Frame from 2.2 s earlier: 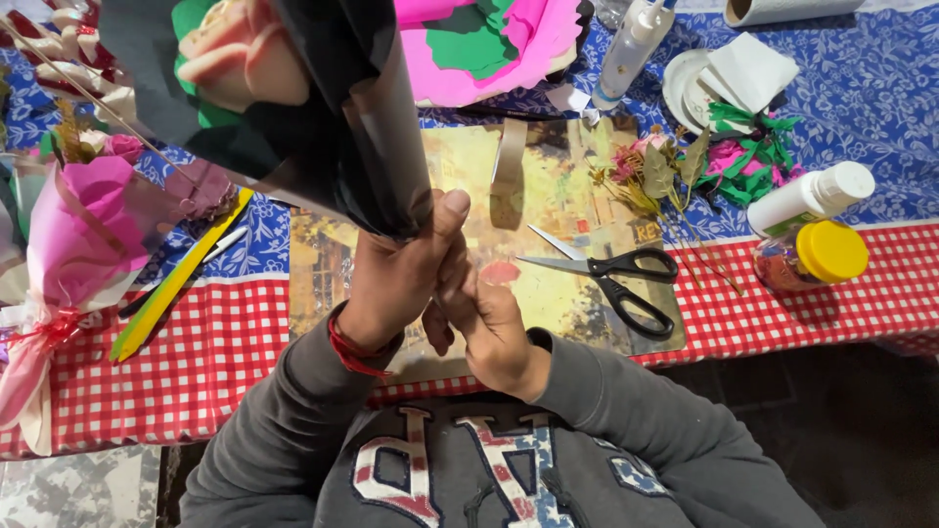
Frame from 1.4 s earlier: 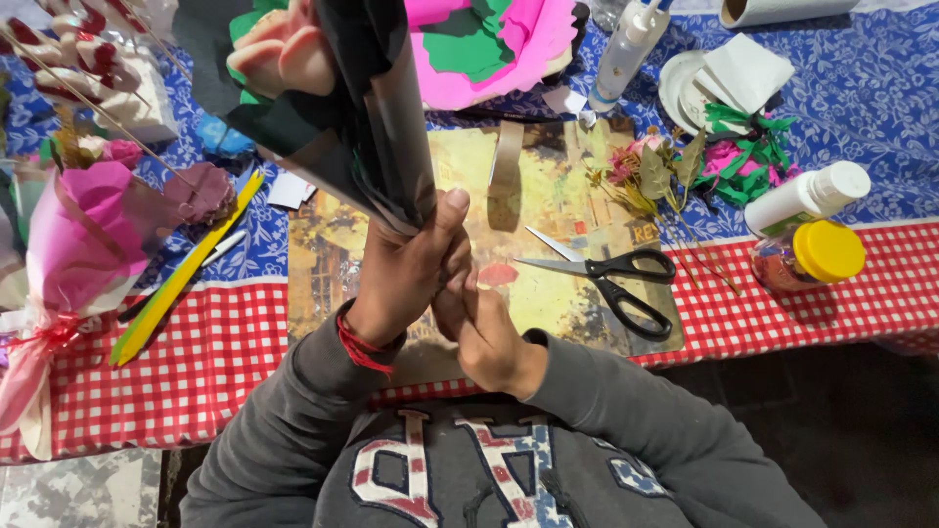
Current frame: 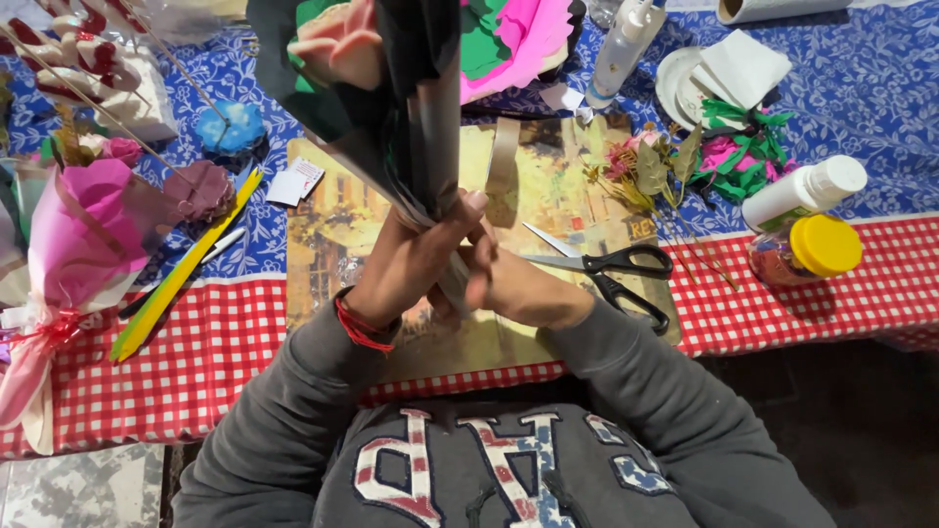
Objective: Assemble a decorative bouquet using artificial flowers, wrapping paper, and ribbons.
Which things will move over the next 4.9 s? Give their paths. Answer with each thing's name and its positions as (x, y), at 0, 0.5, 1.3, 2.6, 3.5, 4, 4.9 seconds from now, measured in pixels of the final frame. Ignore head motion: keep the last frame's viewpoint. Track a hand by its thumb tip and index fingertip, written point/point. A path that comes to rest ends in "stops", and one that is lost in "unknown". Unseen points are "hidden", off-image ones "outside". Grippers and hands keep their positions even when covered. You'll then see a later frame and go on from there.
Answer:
rose bouquet in black and translucent wrap: (389, 132) (433, 145) (424, 160) (435, 194) (412, 250) (433, 253) (432, 267)
left hand: (479, 204)/(480, 236) (505, 243)/(505, 255) (493, 246)/(501, 236) (477, 284)/(470, 298) (385, 337)/(377, 321) (392, 326)/(407, 358) (370, 356)/(345, 332)
right hand: (456, 268)/(428, 267) (427, 325)/(422, 276) (428, 283)/(419, 249) (535, 277)/(487, 203) (645, 216)/(529, 169) (612, 227)/(546, 210) (550, 271)/(540, 253)

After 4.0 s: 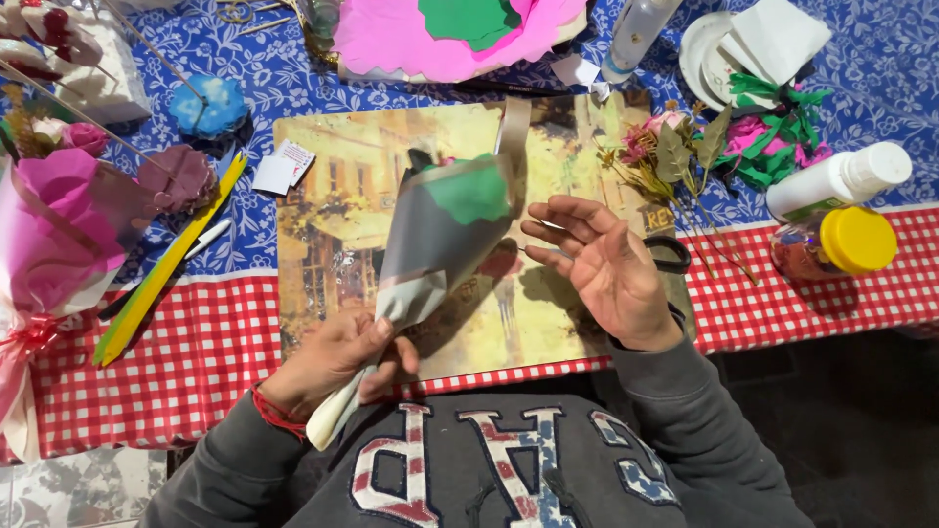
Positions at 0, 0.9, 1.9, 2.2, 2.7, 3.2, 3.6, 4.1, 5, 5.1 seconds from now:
small white printed sticker: (274, 173) (274, 173) (335, 189) (462, 288) (454, 332) (464, 329) (467, 332) (466, 333) (461, 344) (461, 344)
left hand: (390, 321)/(406, 354) (367, 353)/(341, 328) (315, 182)/(316, 163) (442, 274)/(450, 254) (450, 319)/(443, 300) (470, 312)/(473, 302) (473, 313)/(477, 304) (473, 316)/(477, 307) (471, 324)/(478, 317) (470, 322)/(478, 316)
right hand: (626, 224)/(554, 201) (557, 266)/(546, 246) (546, 287)/(531, 266) (479, 288)/(476, 257) (471, 342)/(467, 317) (502, 302)/(487, 305) (501, 301)/(484, 305) (501, 307)/(484, 311) (501, 318)/(487, 322) (499, 317)/(488, 321)

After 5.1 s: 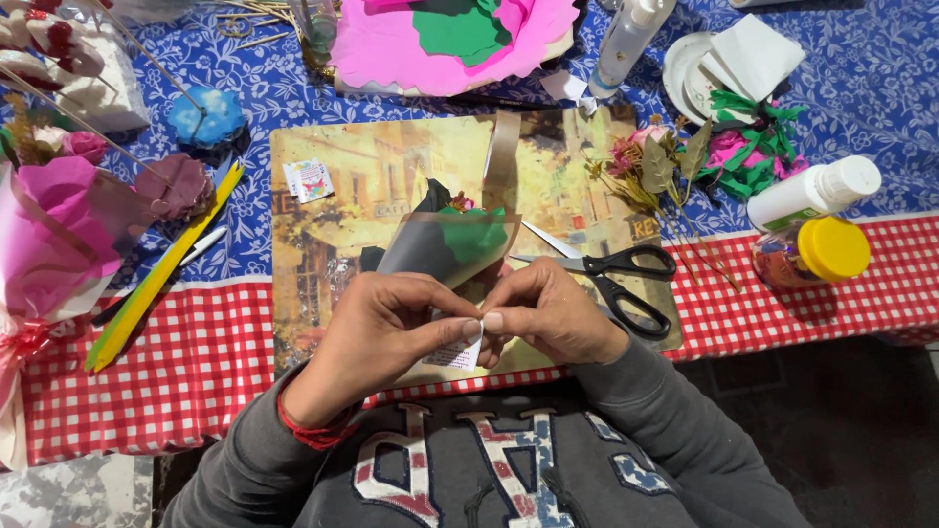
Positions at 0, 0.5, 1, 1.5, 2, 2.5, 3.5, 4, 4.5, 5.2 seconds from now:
rose bouquet in black and translucent wrap: (436, 251) (436, 251) (436, 251) (436, 251) (436, 251) (436, 251) (482, 234) (444, 247) (436, 241) (440, 240)
small white printed sticker: (458, 348) (456, 347) (453, 343) (462, 356) (456, 292) (471, 285) (513, 284) (463, 281) (447, 263) (448, 265)
left hand: (467, 326)/(476, 319) (468, 325)/(475, 317) (468, 325)/(474, 316) (466, 350)/(475, 333) (429, 292)/(432, 266) (442, 270)/(437, 227) (442, 246)/(443, 213) (411, 313)/(377, 239) (405, 306)/(378, 240) (405, 309)/(385, 244)
right hand: (495, 321)/(484, 326) (493, 318)/(481, 324) (491, 313)/(481, 321) (478, 323)/(463, 330) (584, 80)/(590, 82) (492, 279)/(490, 252) (542, 275)/(536, 270) (487, 279)/(492, 256) (473, 264)/(493, 256) (458, 264)/(482, 257)

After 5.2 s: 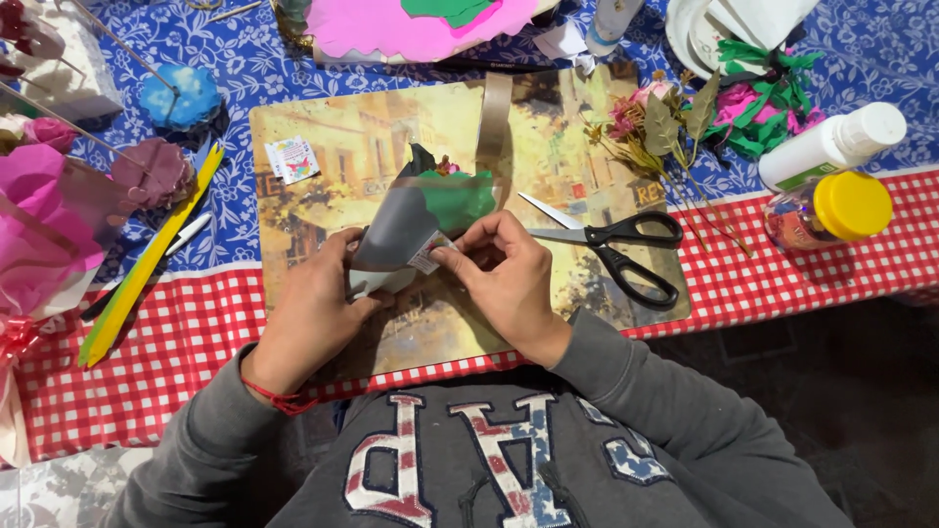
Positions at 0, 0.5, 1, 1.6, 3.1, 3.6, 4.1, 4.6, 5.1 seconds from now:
right hand: (440, 250)/(465, 242) (439, 247)/(463, 245) (434, 245)/(479, 254) (446, 283)/(444, 247) (446, 301)/(444, 246) (447, 294)/(444, 249) (469, 267)/(455, 240) (475, 258)/(447, 247) (442, 294)/(423, 272)

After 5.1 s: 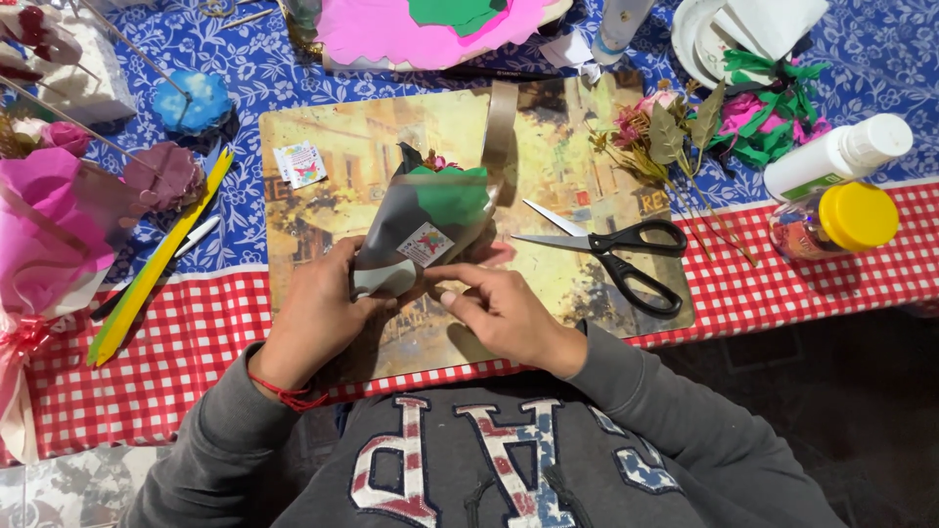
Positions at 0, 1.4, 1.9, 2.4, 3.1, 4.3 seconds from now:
rose bouquet in black and translucent wrap: (411, 230) (395, 248) (409, 252) (389, 240) (396, 229) (346, 232)
small white printed sticker: (425, 245) hidden (439, 277) hidden hidden hidden
left hand: (394, 301)/(378, 243) (344, 331)/(333, 272) (385, 321)/(360, 272) (337, 320)/(323, 252) (346, 305)/(325, 247) (349, 320)/(330, 308)
right hand: (448, 296)/(429, 275) (504, 217)/(470, 225) (521, 230)/(533, 222) (547, 192)/(539, 176) (517, 209)/(407, 237) (483, 356)/(467, 349)

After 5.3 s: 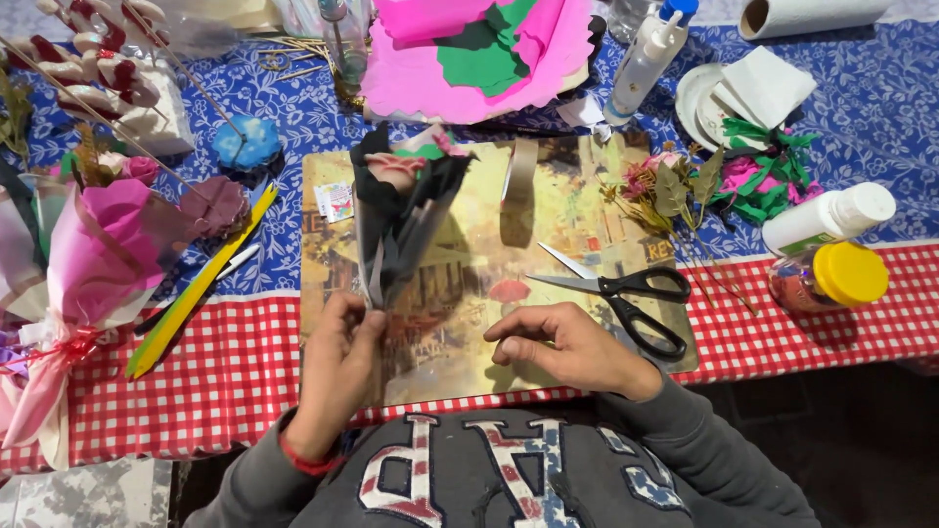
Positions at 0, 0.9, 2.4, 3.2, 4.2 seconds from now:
bunch of yellow and blue ribbons: (205, 277) (236, 231) (445, 318) (456, 318) (289, 223)
lime green ribbon: (161, 323) (138, 343) (458, 331) (462, 341) (464, 283)
left hand: (380, 318)/(374, 316) (238, 262)/(221, 259) (437, 347)/(435, 337) (444, 345)/(448, 342) (291, 259)/(289, 248)
right hand: (506, 346)/(490, 340) (502, 352)/(487, 345) (477, 302)/(476, 300) (477, 305)/(474, 286) (534, 258)/(532, 234)

